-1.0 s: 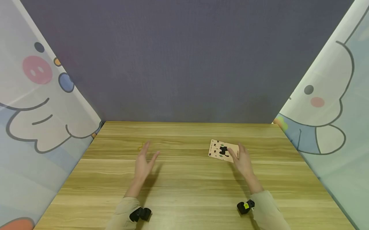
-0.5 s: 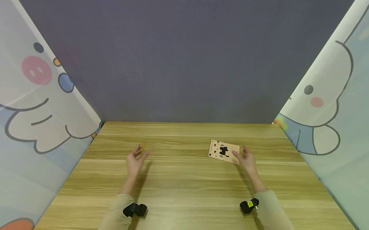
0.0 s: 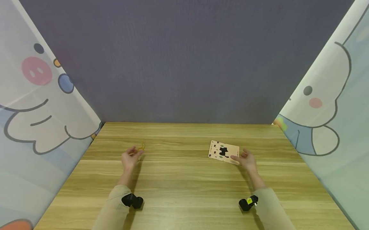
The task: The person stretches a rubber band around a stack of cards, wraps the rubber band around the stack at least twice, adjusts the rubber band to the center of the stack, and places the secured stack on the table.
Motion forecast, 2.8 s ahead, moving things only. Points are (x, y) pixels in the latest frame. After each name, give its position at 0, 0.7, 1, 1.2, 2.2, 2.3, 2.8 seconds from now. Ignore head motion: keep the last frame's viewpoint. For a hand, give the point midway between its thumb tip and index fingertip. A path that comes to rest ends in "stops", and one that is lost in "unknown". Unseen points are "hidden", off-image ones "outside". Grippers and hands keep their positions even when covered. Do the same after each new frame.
left hand: (135, 151) (137, 150) (138, 151) (139, 151) (141, 152) (141, 152) (147, 151)

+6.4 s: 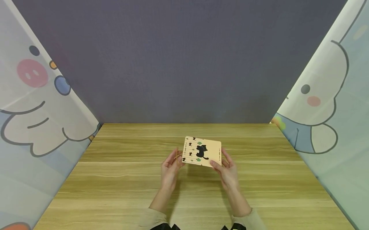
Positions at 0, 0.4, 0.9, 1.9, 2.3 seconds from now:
stack of black cat cards: (202, 151) (199, 154) (198, 158) (194, 166) (195, 166)
yellow rubber band: (179, 157) (178, 156) (178, 156) (175, 150) (176, 154)
left hand: (178, 155) (177, 152) (178, 153) (175, 137) (178, 135)
right hand: (217, 157) (215, 160) (212, 161) (208, 168) (209, 169)

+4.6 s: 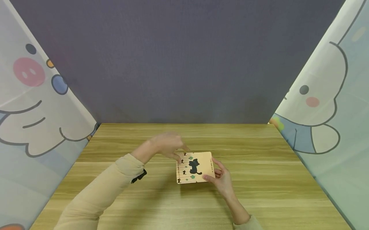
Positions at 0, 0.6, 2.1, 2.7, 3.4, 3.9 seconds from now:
stack of black cat cards: (195, 167) (197, 165) (199, 161) (198, 159) (201, 150) (202, 143)
yellow rubber band: (179, 166) (182, 162) (184, 158) (183, 157) (186, 148) (186, 141)
right hand: (208, 170) (211, 169) (216, 167) (215, 165) (218, 155) (219, 150)

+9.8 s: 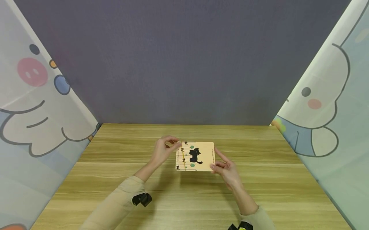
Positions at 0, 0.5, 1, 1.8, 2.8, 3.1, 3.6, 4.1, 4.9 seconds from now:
yellow rubber band: (183, 157) (184, 157) (183, 159) (183, 160) (187, 160) (186, 163) (186, 161) (188, 158) (192, 151)
left hand: (179, 144) (181, 146) (184, 146) (187, 149) (187, 148) (190, 150) (191, 147) (187, 143) (182, 163)

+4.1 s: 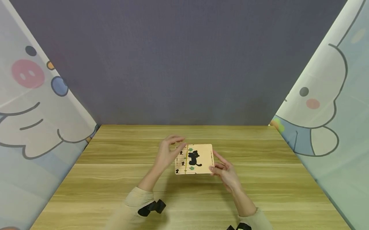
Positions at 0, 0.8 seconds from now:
yellow rubber band: (186, 159) (190, 152)
left hand: (185, 143) (180, 164)

